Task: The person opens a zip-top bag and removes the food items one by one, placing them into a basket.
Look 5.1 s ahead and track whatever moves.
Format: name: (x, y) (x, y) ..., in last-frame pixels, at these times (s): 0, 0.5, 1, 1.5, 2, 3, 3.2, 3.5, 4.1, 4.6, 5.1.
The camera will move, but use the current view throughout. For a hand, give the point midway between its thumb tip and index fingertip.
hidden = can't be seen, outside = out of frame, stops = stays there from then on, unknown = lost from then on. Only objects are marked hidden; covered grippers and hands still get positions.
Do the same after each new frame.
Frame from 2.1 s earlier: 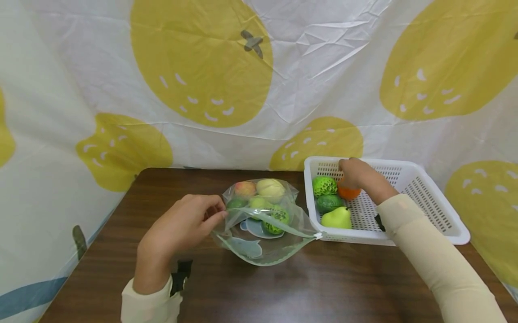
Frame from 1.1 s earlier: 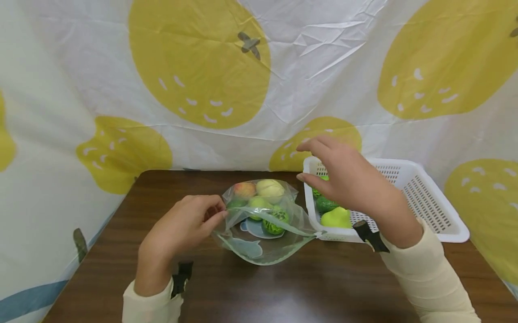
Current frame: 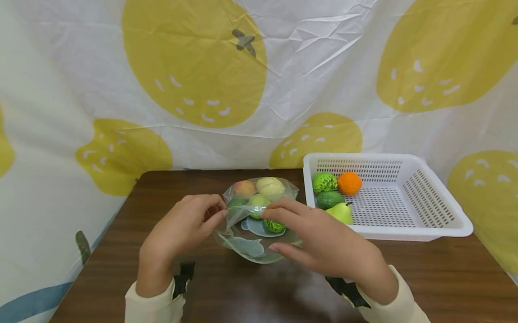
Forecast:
bumpy green custard apple: (275, 223) (275, 223) (275, 223) hidden hidden hidden hidden (268, 226) (264, 229) (261, 233) (263, 235)
right hand: (261, 229) (249, 245) (249, 230) (255, 227) (256, 226) (264, 220) (264, 223) (265, 225) (257, 225) (254, 231) (253, 232)

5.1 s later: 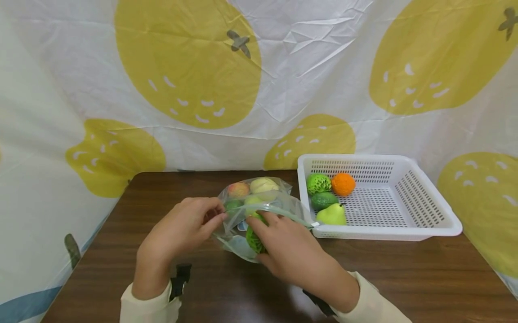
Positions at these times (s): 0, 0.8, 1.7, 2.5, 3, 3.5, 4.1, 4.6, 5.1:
bumpy green custard apple: (257, 237) (259, 242) (304, 180) (338, 160) (348, 173) (350, 191) (351, 195) (350, 199) (349, 203)
right hand: (248, 234) (246, 242) (290, 182) (324, 163) (337, 174) (339, 189) (341, 195) (337, 196) (333, 202)

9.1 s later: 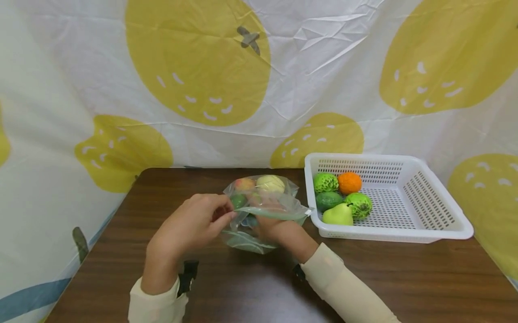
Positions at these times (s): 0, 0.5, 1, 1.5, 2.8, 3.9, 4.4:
light green toy cabbage: hidden hidden hidden (257, 216) (264, 227) (273, 233) (310, 193)

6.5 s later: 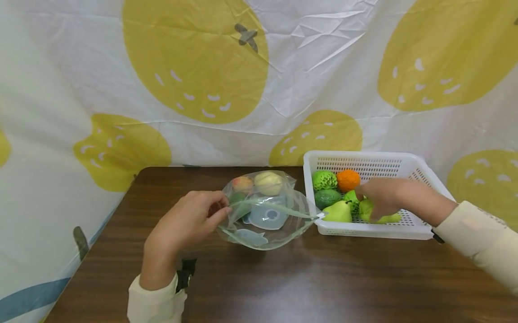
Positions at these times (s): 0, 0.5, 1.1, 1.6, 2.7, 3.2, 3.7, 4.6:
right hand: (353, 208) (353, 213) (349, 214) (348, 213) (330, 195) (304, 201) (276, 205) (233, 215)

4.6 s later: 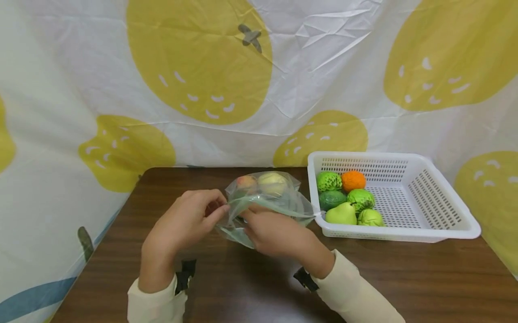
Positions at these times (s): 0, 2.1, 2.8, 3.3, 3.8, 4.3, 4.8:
smooth dark green lime: hidden hidden hidden (256, 217) (261, 221) (266, 230) (271, 228)
right hand: (237, 216) (240, 209) (244, 211) (251, 215) (254, 223) (257, 234) (260, 234)

